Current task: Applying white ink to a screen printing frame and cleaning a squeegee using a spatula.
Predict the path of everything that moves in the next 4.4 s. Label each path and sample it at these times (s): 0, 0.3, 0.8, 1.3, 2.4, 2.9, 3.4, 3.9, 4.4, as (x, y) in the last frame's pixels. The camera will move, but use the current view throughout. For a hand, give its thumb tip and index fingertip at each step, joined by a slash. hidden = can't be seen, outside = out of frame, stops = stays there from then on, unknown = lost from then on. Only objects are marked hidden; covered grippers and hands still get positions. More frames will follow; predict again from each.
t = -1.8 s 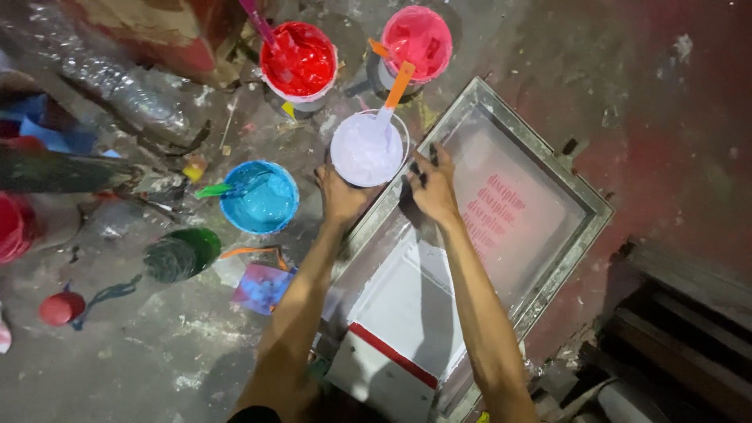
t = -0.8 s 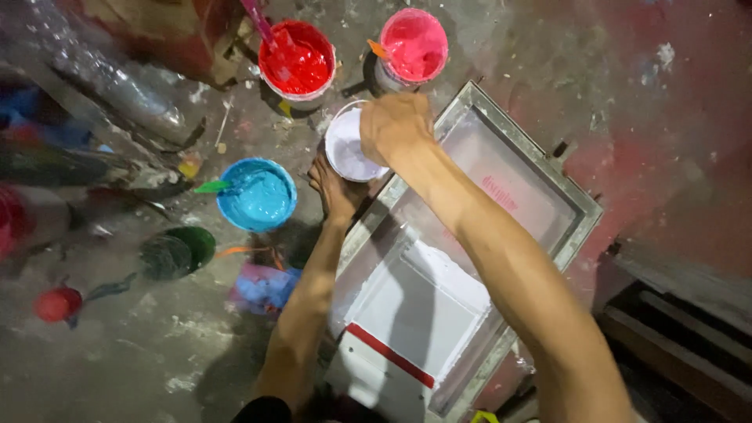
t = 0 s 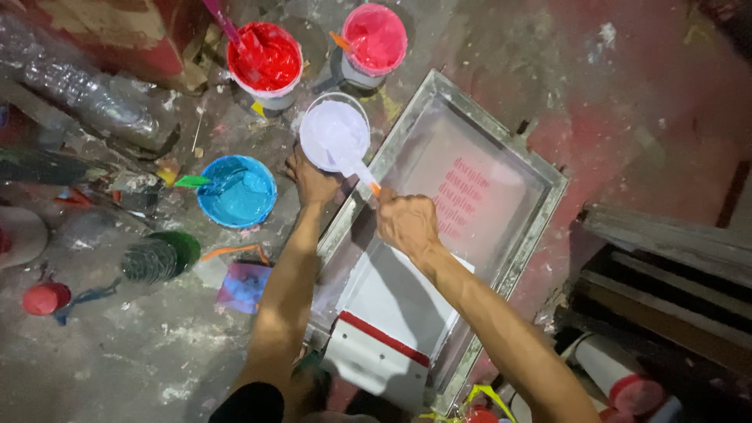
orange spatula coated in white ink: (364, 175) (371, 189) (375, 201) (381, 168) (366, 176) (363, 176) (367, 179) (360, 190) (364, 204)
left hand: (344, 174)/(302, 138) (338, 171)/(305, 136) (320, 170)/(298, 136) (343, 176)/(306, 142) (341, 178)/(308, 141) (338, 181)/(305, 141) (341, 177)/(304, 141) (343, 173)/(301, 141) (323, 172)/(298, 142)
right hand: (385, 211)/(391, 211) (393, 227)/(402, 226) (400, 240)/(411, 240) (414, 188)/(426, 209) (395, 202)/(382, 223) (389, 205)/(376, 227) (393, 209)/(379, 229) (386, 221)/(371, 244) (391, 234)/(377, 255)

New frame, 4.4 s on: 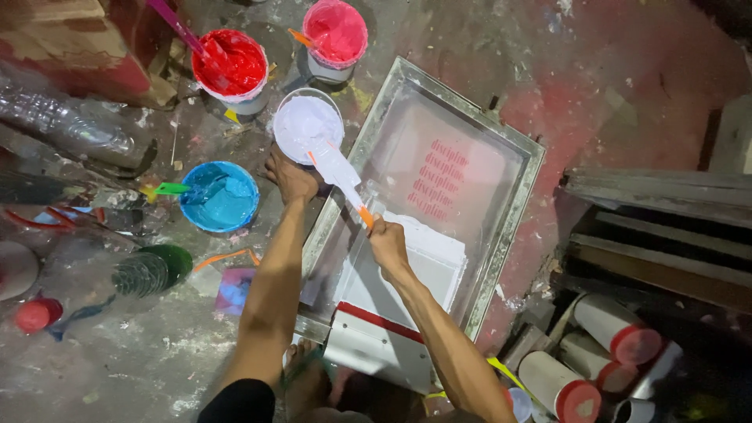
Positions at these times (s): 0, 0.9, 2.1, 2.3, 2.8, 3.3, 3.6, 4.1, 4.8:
orange spatula coated in white ink: (349, 192) (372, 195) (332, 174) (334, 181) (346, 202) (366, 198) (353, 166) (358, 184) (358, 188)
left hand: (305, 167)/(277, 140) (319, 166)/(278, 142) (314, 164)/(279, 139) (310, 162)/(279, 140) (304, 158)/(279, 141) (314, 164)/(280, 140) (322, 169)/(285, 140) (316, 171)/(283, 138) (322, 175)/(290, 143)
right hand: (380, 218)/(369, 239) (402, 226)/(387, 251) (352, 212)/(361, 212) (354, 217)/(363, 225) (364, 235)/(374, 244) (387, 231)/(394, 238) (381, 191)/(374, 215) (380, 211)/(372, 232) (374, 218)/(383, 227)

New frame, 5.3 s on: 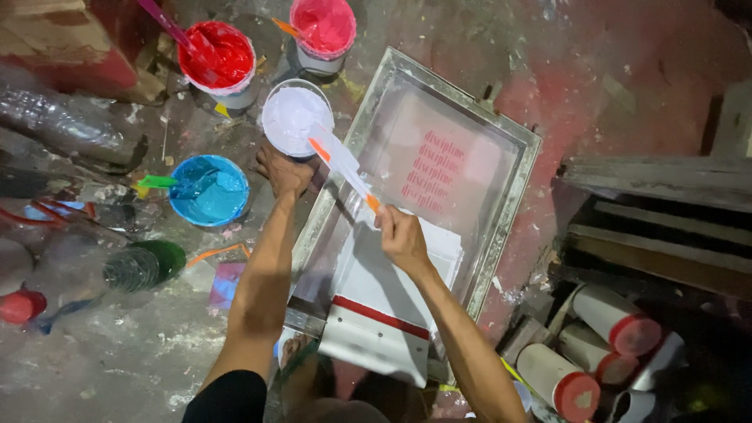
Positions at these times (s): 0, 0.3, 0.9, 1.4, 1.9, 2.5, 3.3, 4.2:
orange spatula coated in white ink: (353, 177) (324, 152) (324, 161) (337, 178) (350, 199) (479, 302) (467, 368) (469, 324)
metal squeegee with red blade: (375, 338) (375, 338) (375, 338) (375, 338) (375, 338) (375, 338) (398, 341) (399, 339)
left hand: (305, 163)/(276, 135) (301, 164)/(276, 136) (303, 169)/(277, 140) (302, 161)/(271, 144) (307, 162)/(267, 141) (311, 181)/(279, 159) (386, 318)/(395, 307) (387, 335)/(387, 326)
right hand: (382, 209)/(379, 228) (356, 168)/(357, 200) (356, 179)/(353, 199) (367, 197)/(362, 217) (379, 218)/(372, 239) (495, 345)/(492, 353) (470, 401)/(474, 417) (471, 353)/(479, 373)

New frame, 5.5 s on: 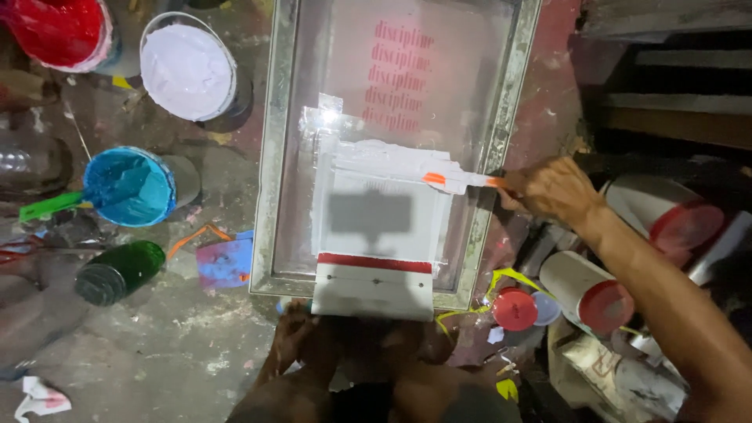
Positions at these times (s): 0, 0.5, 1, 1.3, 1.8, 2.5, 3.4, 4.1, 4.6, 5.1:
orange spatula coated in white ink: (471, 179) (400, 174) (351, 186) (254, 133) (271, 144) (455, 167) (495, 163) (433, 152) (376, 149) (305, 132)
right hand: (497, 188)/(525, 192) (424, 182)/(454, 186) (385, 208)/(390, 204) (304, 153)/(319, 189) (311, 162)/(305, 196) (492, 198)/(496, 193) (526, 168)/(552, 173) (458, 162)/(485, 155) (408, 152)/(422, 154) (353, 147)/(359, 168)

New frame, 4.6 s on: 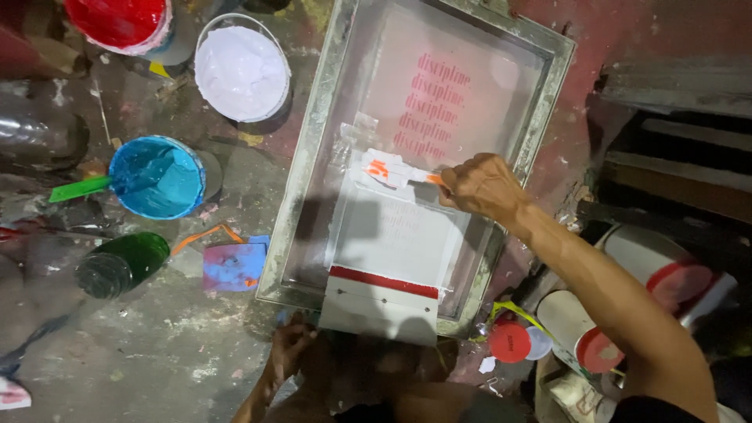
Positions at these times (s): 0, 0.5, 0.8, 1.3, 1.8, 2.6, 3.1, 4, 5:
orange spatula coated in white ink: (414, 174) (350, 148) (315, 134) (334, 159) (512, 226) (490, 223) (447, 208) (387, 171) (321, 153)
right hand: (445, 181)/(460, 186) (397, 170)/(397, 191) (357, 153)/(354, 184) (371, 182)/(364, 213) (544, 244)/(567, 247) (517, 239)/(538, 235) (472, 226)/(496, 219) (428, 183)/(439, 190) (362, 179)/(353, 210)

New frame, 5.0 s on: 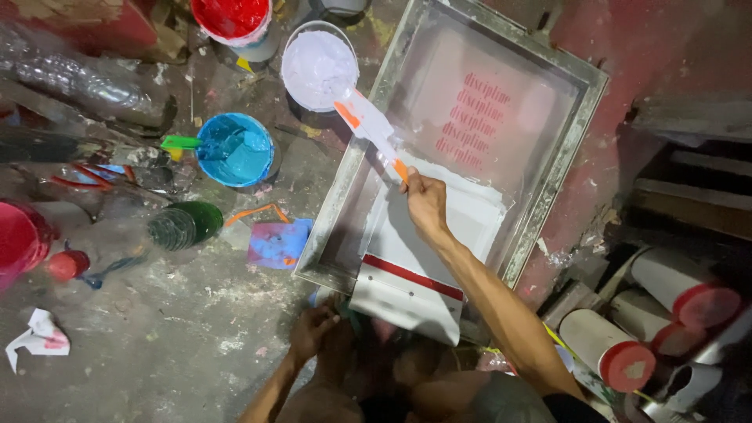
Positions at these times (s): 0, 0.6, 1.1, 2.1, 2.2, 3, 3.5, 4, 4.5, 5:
orange spatula coated in white ink: (381, 141) (514, 205) (552, 319) (515, 329) (515, 329) (469, 311) (429, 294) (393, 279) (396, 162) (376, 155)
metal squeegee with red blade: (408, 297) (406, 296) (417, 284) (322, 230) (321, 234) (228, 235) (206, 260) (161, 299) (113, 314) (109, 323)
left hand: (338, 317)/(334, 327) (404, 331)/(407, 311) (413, 304)/(419, 289) (361, 265)/(354, 240) (357, 267)/(346, 236) (250, 261)/(237, 245) (248, 280)/(225, 290) (212, 315)/(182, 347) (172, 337)/(149, 382) (166, 341)/(127, 335)
right hand: (413, 168)/(402, 194) (539, 247)/(524, 257) (580, 359)/(583, 369) (544, 351)/(555, 356) (541, 349)/(553, 356) (495, 326)/(507, 334) (451, 313)/(469, 323) (422, 297)/(424, 294) (425, 194)/(421, 217) (403, 179)/(392, 205)

